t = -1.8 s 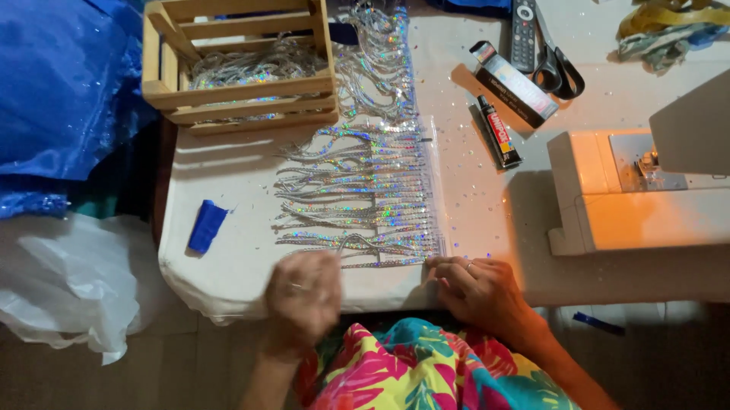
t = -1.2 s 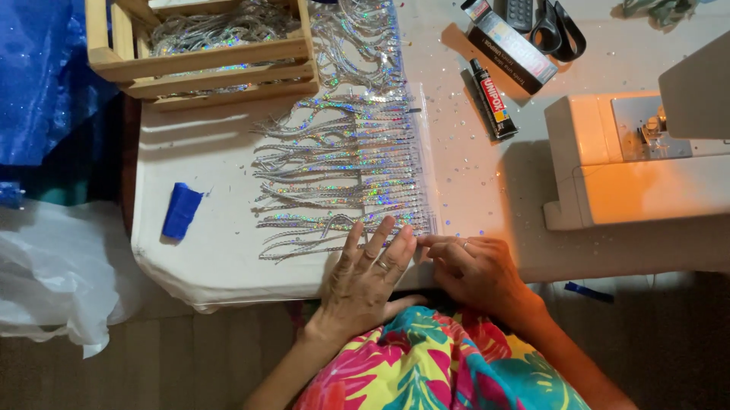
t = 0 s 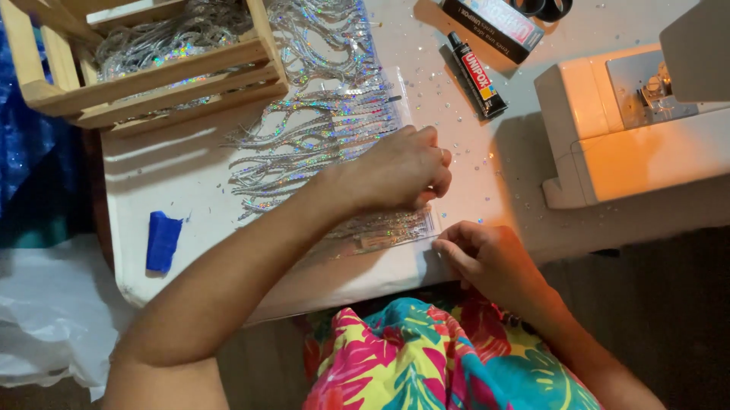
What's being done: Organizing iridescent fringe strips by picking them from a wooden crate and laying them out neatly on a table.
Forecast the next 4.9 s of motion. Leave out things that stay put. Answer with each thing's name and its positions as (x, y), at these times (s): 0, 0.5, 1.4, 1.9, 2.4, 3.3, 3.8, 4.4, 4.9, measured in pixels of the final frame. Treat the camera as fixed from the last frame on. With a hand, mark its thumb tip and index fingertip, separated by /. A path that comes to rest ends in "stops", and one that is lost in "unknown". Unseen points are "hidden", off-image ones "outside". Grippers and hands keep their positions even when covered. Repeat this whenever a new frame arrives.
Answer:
left hand: (429, 199)/(432, 197) (425, 220)/(430, 219) (425, 213)/(428, 218) (424, 214)/(428, 215) (424, 215)/(430, 217) (419, 216)/(429, 218) (421, 209)/(429, 210) (423, 208)/(428, 211) (438, 223)/(430, 228)
right hand: (442, 246)/(440, 250) (433, 254)/(437, 253) (432, 255)/(441, 246) (430, 251)/(441, 240) (429, 252)/(442, 241) (430, 249)/(434, 246) (426, 252)/(437, 239) (433, 247)/(438, 243) (433, 249)/(440, 247)

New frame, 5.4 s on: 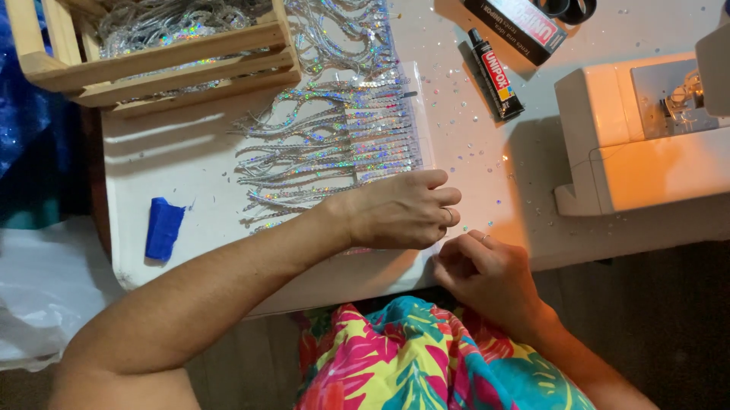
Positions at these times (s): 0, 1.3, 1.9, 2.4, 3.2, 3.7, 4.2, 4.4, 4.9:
left hand: (439, 221)/(431, 229) (417, 213)/(432, 217) (428, 225)/(435, 223) (427, 221)/(423, 222) (419, 223)/(425, 226) (409, 228)/(402, 229) (402, 240)/(403, 232) (412, 247)/(408, 238) (394, 265)/(420, 240)
right hand: (439, 260)/(446, 255) (448, 258)/(435, 241) (443, 249)/(444, 240) (437, 248)/(443, 244) (425, 258)/(435, 251) (428, 259)/(431, 260) (430, 274)/(427, 263) stops

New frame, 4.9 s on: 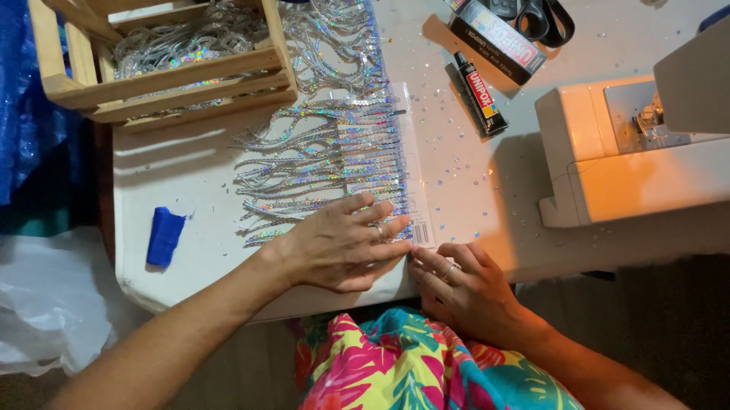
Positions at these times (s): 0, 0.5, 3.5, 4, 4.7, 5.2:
right hand: (422, 282)/(411, 265) (424, 283)/(410, 270) outside outside outside (457, 153)/(455, 145)

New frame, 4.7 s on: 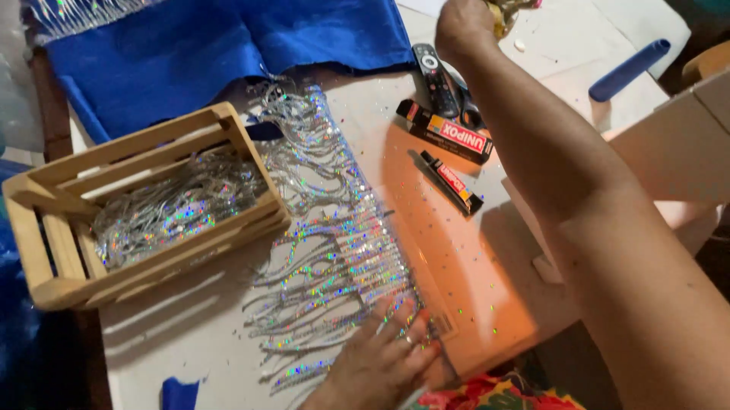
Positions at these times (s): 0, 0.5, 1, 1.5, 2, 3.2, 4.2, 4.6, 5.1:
left hand: (429, 374)/(435, 350) (426, 375)/(433, 348) (433, 381)/(437, 351) (436, 385)/(437, 349) (430, 388)/(436, 348) (437, 388)/(433, 347) (441, 391)/(429, 351) stops
right hand: (450, 36)/(451, 27) (445, 234)/(440, 226) (498, 235)/(492, 231) (478, 243)/(481, 240) (495, 239)/(473, 239) (461, 331)/(456, 333) stops

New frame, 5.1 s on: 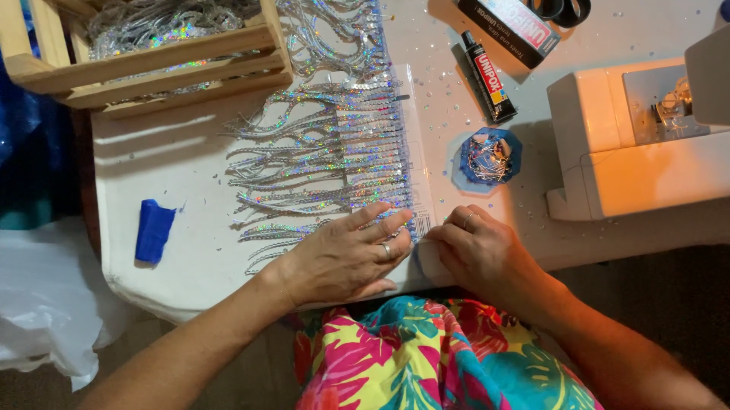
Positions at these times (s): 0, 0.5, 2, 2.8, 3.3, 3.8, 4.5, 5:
left hand: (402, 284)/(403, 245) (403, 285)/(402, 246) (402, 287)/(402, 246) (403, 286)/(409, 245) (403, 291)/(411, 248) (402, 310)/(422, 292) (372, 320)/(364, 313) (379, 70)/(401, 62)
right hand: (438, 237)/(434, 236) (435, 238)/(428, 236) (435, 234)/(435, 234) (431, 240)/(433, 236) (506, 193)/(505, 179) (492, 172)/(480, 153) (497, 162)/(481, 157) (486, 168)/(477, 146)

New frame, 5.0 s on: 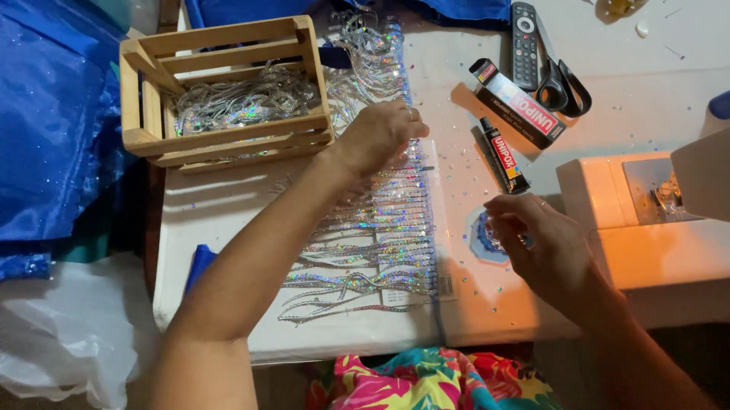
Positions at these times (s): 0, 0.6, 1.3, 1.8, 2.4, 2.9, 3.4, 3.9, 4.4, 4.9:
left hand: (406, 138)/(426, 133) (420, 142)/(421, 144) (400, 135)/(425, 131) (400, 149)/(421, 135) (401, 170)/(413, 151) (399, 172)/(403, 154) (396, 173)/(404, 155) (399, 172)/(410, 151) (401, 171)/(410, 148) (399, 170)/(401, 152)
right hand: (499, 226)/(491, 207) (479, 174)/(474, 159) (441, 175)/(430, 161) (432, 173)/(413, 159) (418, 138)/(420, 132) (415, 145)/(423, 137) (425, 138)/(420, 129) stops

